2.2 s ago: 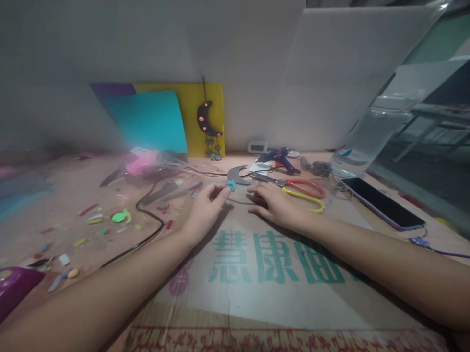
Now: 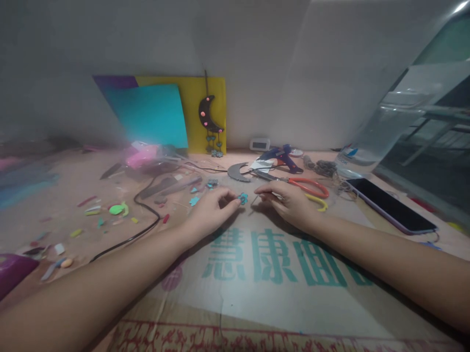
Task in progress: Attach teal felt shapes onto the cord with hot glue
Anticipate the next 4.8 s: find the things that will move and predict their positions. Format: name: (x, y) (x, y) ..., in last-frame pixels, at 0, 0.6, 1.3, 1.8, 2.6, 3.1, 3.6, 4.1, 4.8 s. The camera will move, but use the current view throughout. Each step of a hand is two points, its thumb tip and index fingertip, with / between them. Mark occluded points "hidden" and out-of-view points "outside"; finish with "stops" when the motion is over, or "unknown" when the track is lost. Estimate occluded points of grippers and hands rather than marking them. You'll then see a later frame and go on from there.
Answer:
thin gray-brown cord: (255, 200) (251, 204) (282, 210) stops
dark blue hot glue gun: (281, 154) (281, 154) (281, 154) (279, 155) (303, 138) (284, 196) (285, 200) stops
right hand: (263, 194)/(255, 194) (257, 199)/(252, 198) (295, 161)/(295, 160) (284, 164)/(285, 158) (289, 153)/(292, 157) (273, 206)/(274, 206) (273, 207)/(280, 208) stops

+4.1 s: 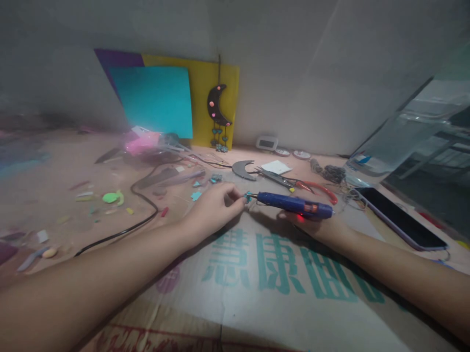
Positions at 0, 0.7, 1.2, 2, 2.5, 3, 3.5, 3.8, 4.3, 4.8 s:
dark blue hot glue gun: (294, 204) (293, 205) (294, 204) (295, 202) (295, 203) (295, 203) (294, 202) (295, 204) (302, 198) (321, 160)
right hand: (279, 213)/(288, 214) (280, 212)/(289, 214) (281, 210)/(290, 214) (282, 207)/(290, 210) (282, 208)/(290, 211) (281, 208)/(290, 211) (283, 208)/(291, 211) (281, 209)/(291, 212) (285, 204)/(291, 204) (303, 167)/(301, 172)

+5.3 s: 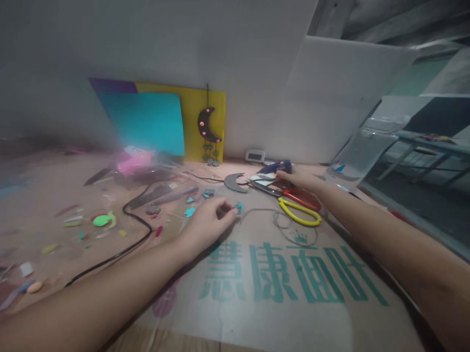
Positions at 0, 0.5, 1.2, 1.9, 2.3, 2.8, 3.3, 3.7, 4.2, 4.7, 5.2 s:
small teal felt star: (239, 207) (237, 202) (238, 207) (243, 214) (244, 215) (244, 215) (244, 213) (245, 213) (242, 214) (243, 214) (241, 210)
thin gray-brown cord: (279, 221) (279, 221) (248, 212) (247, 215) hidden hidden hidden hidden hidden hidden hidden
right hand: (277, 171)/(279, 175) (287, 180)/(286, 178) (253, 209)/(250, 214) (251, 209)/(248, 211) (250, 209)/(247, 210) (248, 211)/(241, 205) (245, 218)/(245, 217) (243, 219)/(246, 220) (247, 215)/(248, 211) (249, 209)/(244, 206) (249, 206)/(245, 199)

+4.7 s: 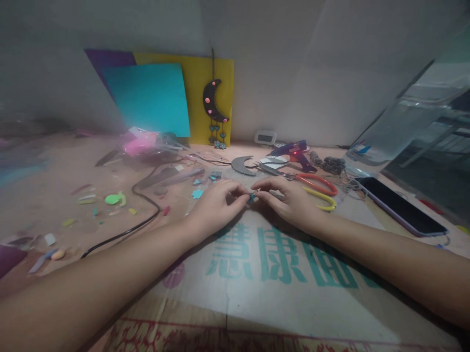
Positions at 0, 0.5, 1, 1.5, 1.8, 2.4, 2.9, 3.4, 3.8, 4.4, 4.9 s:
thin gray-brown cord: hidden hidden hidden (253, 193) (252, 196) (256, 195) (256, 196) (255, 197) (255, 195) (251, 199) (258, 204)

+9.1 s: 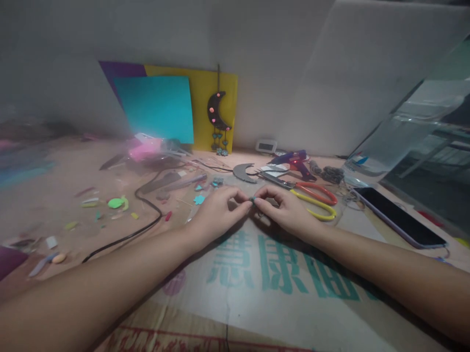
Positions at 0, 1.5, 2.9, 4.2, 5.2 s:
thin gray-brown cord: (258, 215) (258, 213) (255, 199) (257, 203) (257, 203)
left hand: (249, 203)/(246, 207) (246, 191)/(250, 200) (245, 195)/(244, 199) stops
right hand: (255, 200)/(256, 205) (255, 199)/(256, 205) (268, 188)/(261, 178) (279, 198)/(278, 197) (265, 191)/(264, 185)

